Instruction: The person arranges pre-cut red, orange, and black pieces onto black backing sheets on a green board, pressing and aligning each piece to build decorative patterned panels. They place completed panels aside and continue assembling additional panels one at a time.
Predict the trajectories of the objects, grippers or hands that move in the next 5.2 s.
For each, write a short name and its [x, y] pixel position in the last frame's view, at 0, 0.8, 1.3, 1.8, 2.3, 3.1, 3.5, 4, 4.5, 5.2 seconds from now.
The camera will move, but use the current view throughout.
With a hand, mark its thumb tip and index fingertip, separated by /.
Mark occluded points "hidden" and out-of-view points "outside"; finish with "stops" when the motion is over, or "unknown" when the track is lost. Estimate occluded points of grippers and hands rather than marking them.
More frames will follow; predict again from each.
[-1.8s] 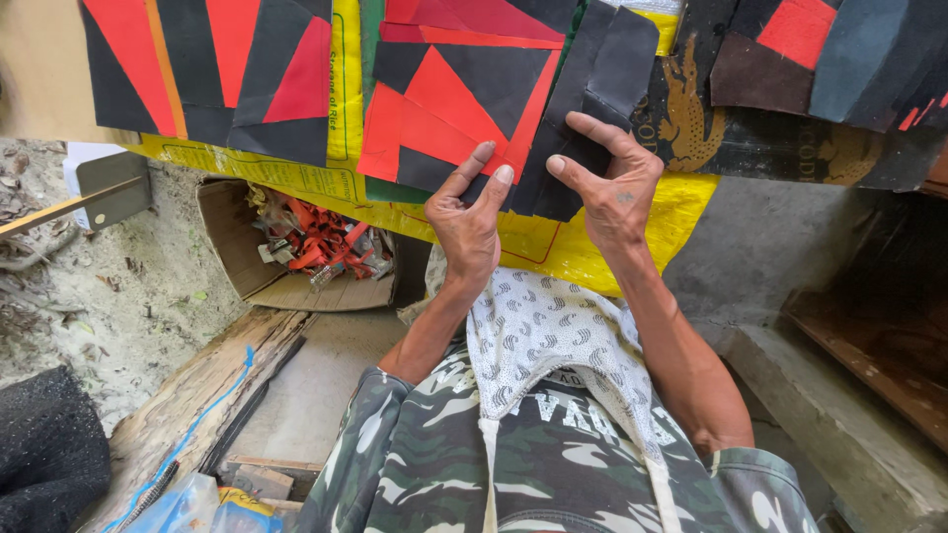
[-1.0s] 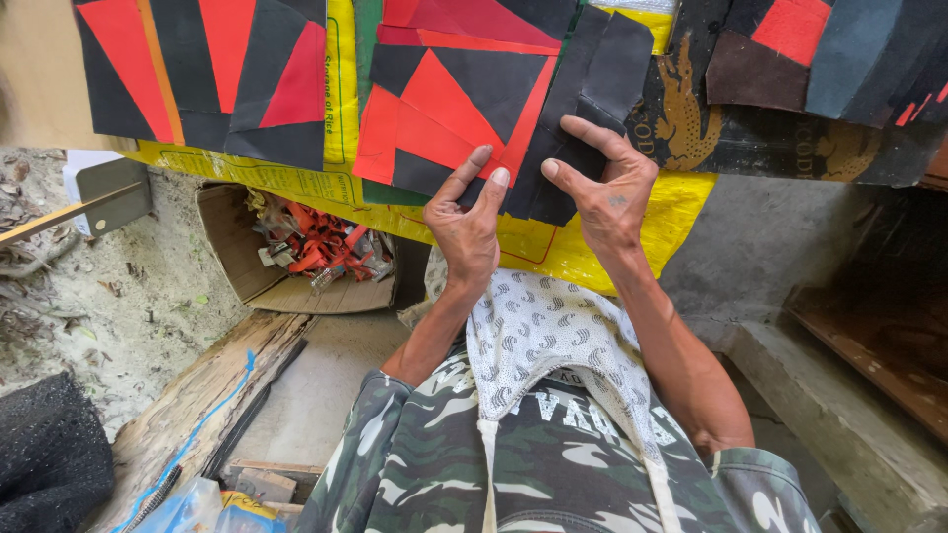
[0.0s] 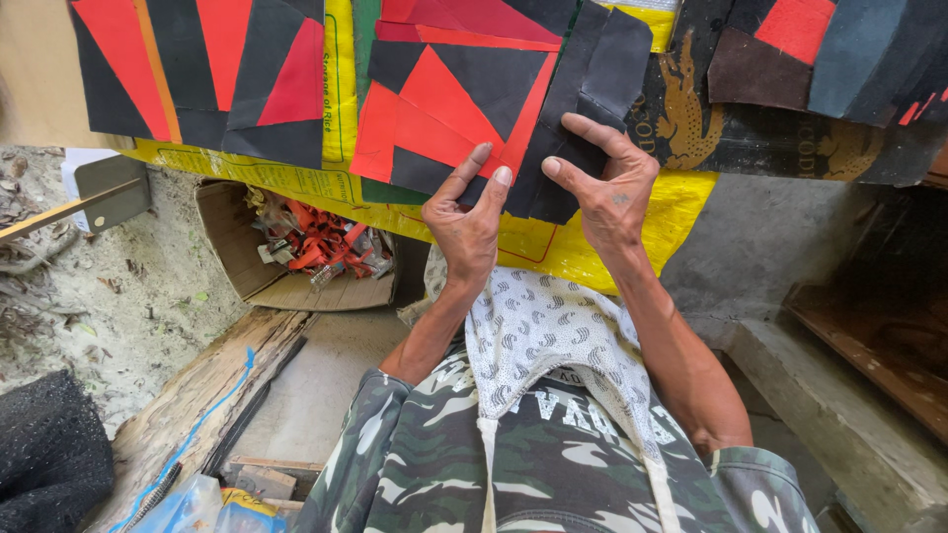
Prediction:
red and black patchwork panel with triangle pattern: [453, 90] [459, 85] [479, 69] stops
black leather strip: [581, 111] [591, 97] [615, 60] [610, 64] [611, 66] stops
left hand: [502, 173]/[488, 145] [517, 180]/[495, 140] [543, 120]/[551, 55] [551, 129]/[549, 57] [549, 130]/[549, 55] [555, 126]/[545, 51] [548, 113]/[544, 54] [551, 115]/[545, 53] [550, 114]/[546, 52] [559, 112]/[547, 53]
right hand: [543, 166]/[568, 121] [551, 149]/[579, 91] [592, 120]/[620, 67] [579, 132]/[619, 80] [576, 130]/[619, 76] [586, 106]/[604, 58] [589, 98]/[615, 56] [591, 99]/[617, 59] [584, 89]/[614, 62] [582, 89]/[609, 63]

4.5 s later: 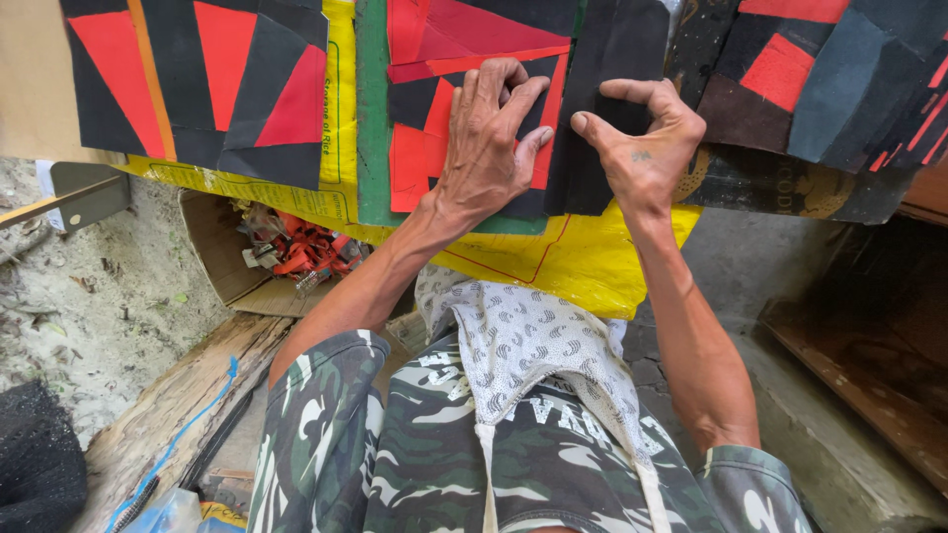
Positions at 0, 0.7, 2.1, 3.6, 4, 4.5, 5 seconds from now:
red and black patchwork panel with triangle pattern: [477, 93] [477, 92] hidden [490, 84] [493, 82] stops
right hand: [576, 117]/[606, 93] [575, 116]/[602, 93] [587, 56]/[613, 5] [602, 36]/outside [604, 28]/outside [609, 11]/outside [613, 5]/outside

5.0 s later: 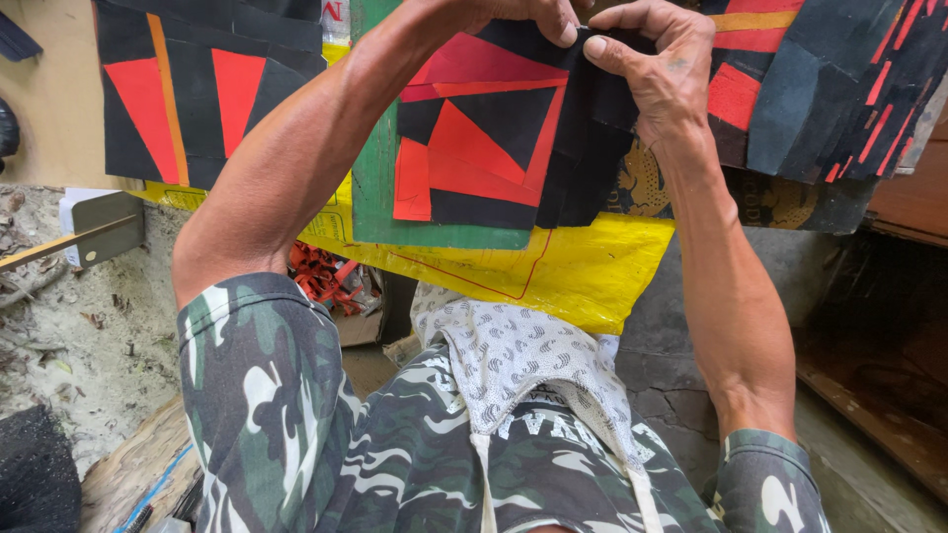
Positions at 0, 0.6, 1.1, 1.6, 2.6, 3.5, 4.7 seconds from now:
red and black patchwork panel with triangle pattern: [483, 113] [484, 111] [481, 113] [477, 119] [441, 90] [445, 92] [448, 84]
black leather strip: [592, 126] [595, 126] [590, 128] [586, 138] [551, 97] [565, 90] [564, 80]
left hand: [577, 47]/[577, 33] [583, 55]/[585, 35] [566, 63]/[552, 55] [564, 93]/[599, 27] [501, 54]/[499, 3] [506, 131]/[507, 80] [517, 188]/[510, 70]
right hand: [584, 46]/[599, 24] [584, 48]/[603, 5] [578, 66]/[607, 6] [565, 102]/[591, 19] [530, 65]/outside [539, 110]/[616, 5] [525, 179]/[603, 88]

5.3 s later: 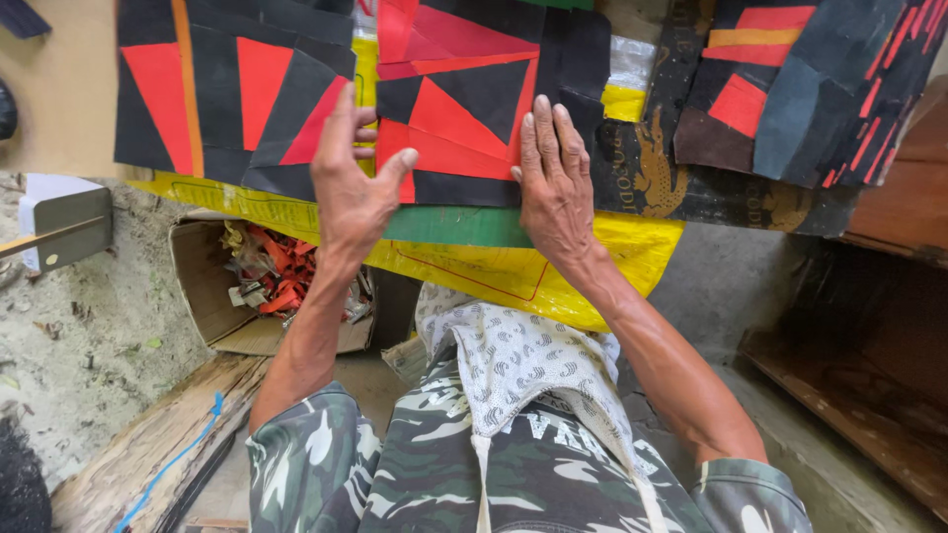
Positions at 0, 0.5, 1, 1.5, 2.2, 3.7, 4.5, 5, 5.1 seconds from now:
red and black patchwork panel with triangle pattern: [458, 92] [458, 94] [453, 89] [449, 86] [241, 93] stops
black leather strip: [569, 96] [567, 101] [566, 97] [558, 91] outside stops
red and black patchwork panel with orange stripe: [751, 80] [751, 80] [751, 80] [751, 80] [751, 80] [751, 80] [751, 76] [795, 67] [828, 38]
black leather strip with blue-grey side: [797, 104] [797, 104] [797, 104] [797, 104] [797, 104] [797, 104] [805, 74] [848, 60] [892, 18]
left hand: [414, 155]/[353, 84] [436, 167]/[440, 118] [427, 138]/[429, 101] [428, 111]/[426, 54] [245, 155]/[189, 141] [712, 188]/[779, 118] [706, 164]/[765, 112] [752, 51]/[792, 24] [739, 22]/outside
right hand: [517, 171]/[530, 119] [518, 174]/[525, 123] [523, 128]/[532, 41] [565, 104]/outside [591, 139]/[599, 98] [779, 219]/[823, 199] [768, 207]/[818, 175] [736, 151]/[784, 103] [734, 138]/[789, 83]

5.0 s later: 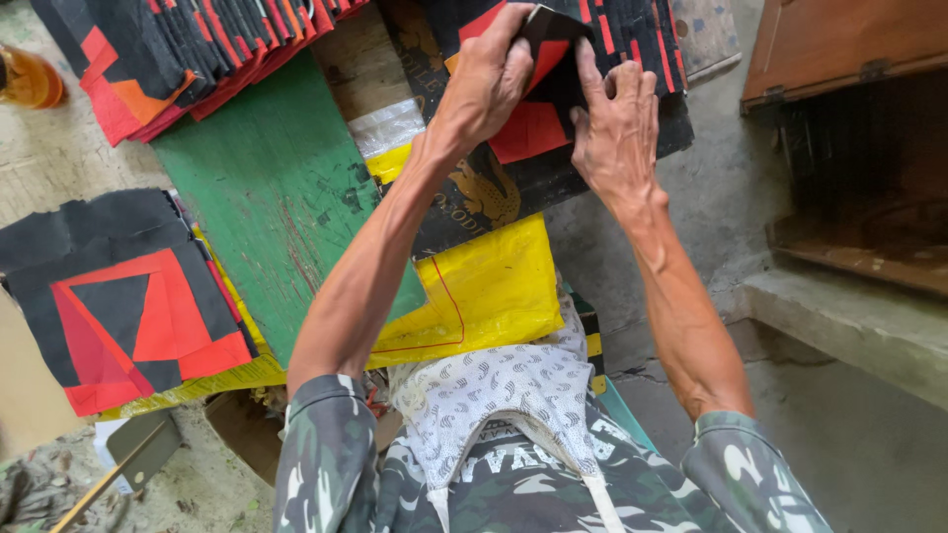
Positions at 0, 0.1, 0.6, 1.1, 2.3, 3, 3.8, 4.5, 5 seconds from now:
red and black patchwork panel with orange stripe: [530, 52] [507, 35] [323, 232] [340, 217] [330, 247] [330, 242] [300, 227] stops
black leather strip with blue-grey side: [560, 27] [530, 1] [354, 211] [334, 205] [427, 178] [449, 170] [396, 189] stops
left hand: [528, 37]/[541, 0] [482, 34]/outside [421, 265]/[417, 228] [397, 289]/[389, 253] [354, 334]/[306, 330] [338, 303]/[305, 307] [384, 266]/[359, 247] [404, 255]/[370, 227] [406, 257]/[372, 229]
right hand: [588, 111]/[594, 53] [579, 101]/[588, 36] [518, 160]/[513, 133] [437, 221]/[400, 199] [485, 231]/[480, 174] [488, 223]/[486, 184] [440, 227]/[431, 193] [439, 223]/[434, 191] [444, 226]/[439, 190]

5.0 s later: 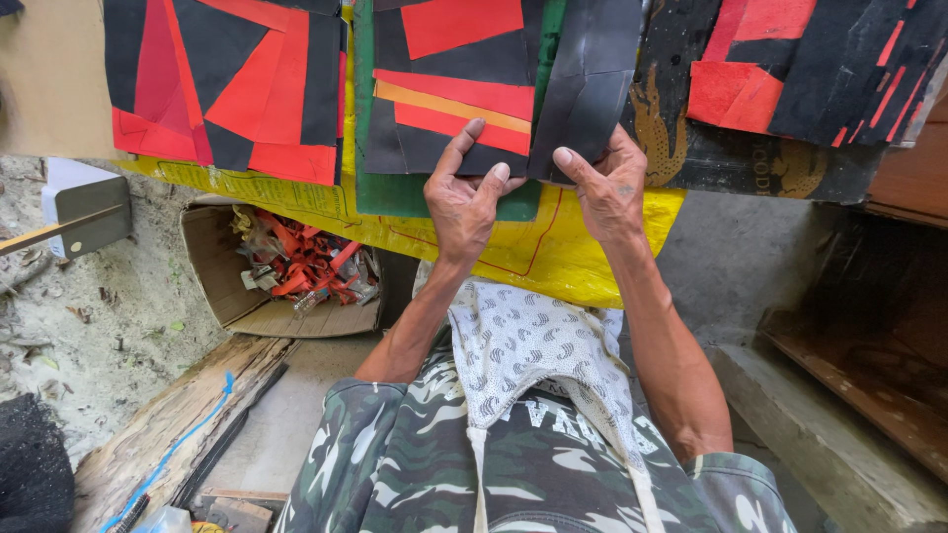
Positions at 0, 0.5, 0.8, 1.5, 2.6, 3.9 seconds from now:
right hand: [559, 154]/[571, 115] [557, 152]/[567, 114] [556, 152]/[565, 117] [533, 163]/[556, 112] [529, 167]/[554, 117] [532, 155]/[559, 112]

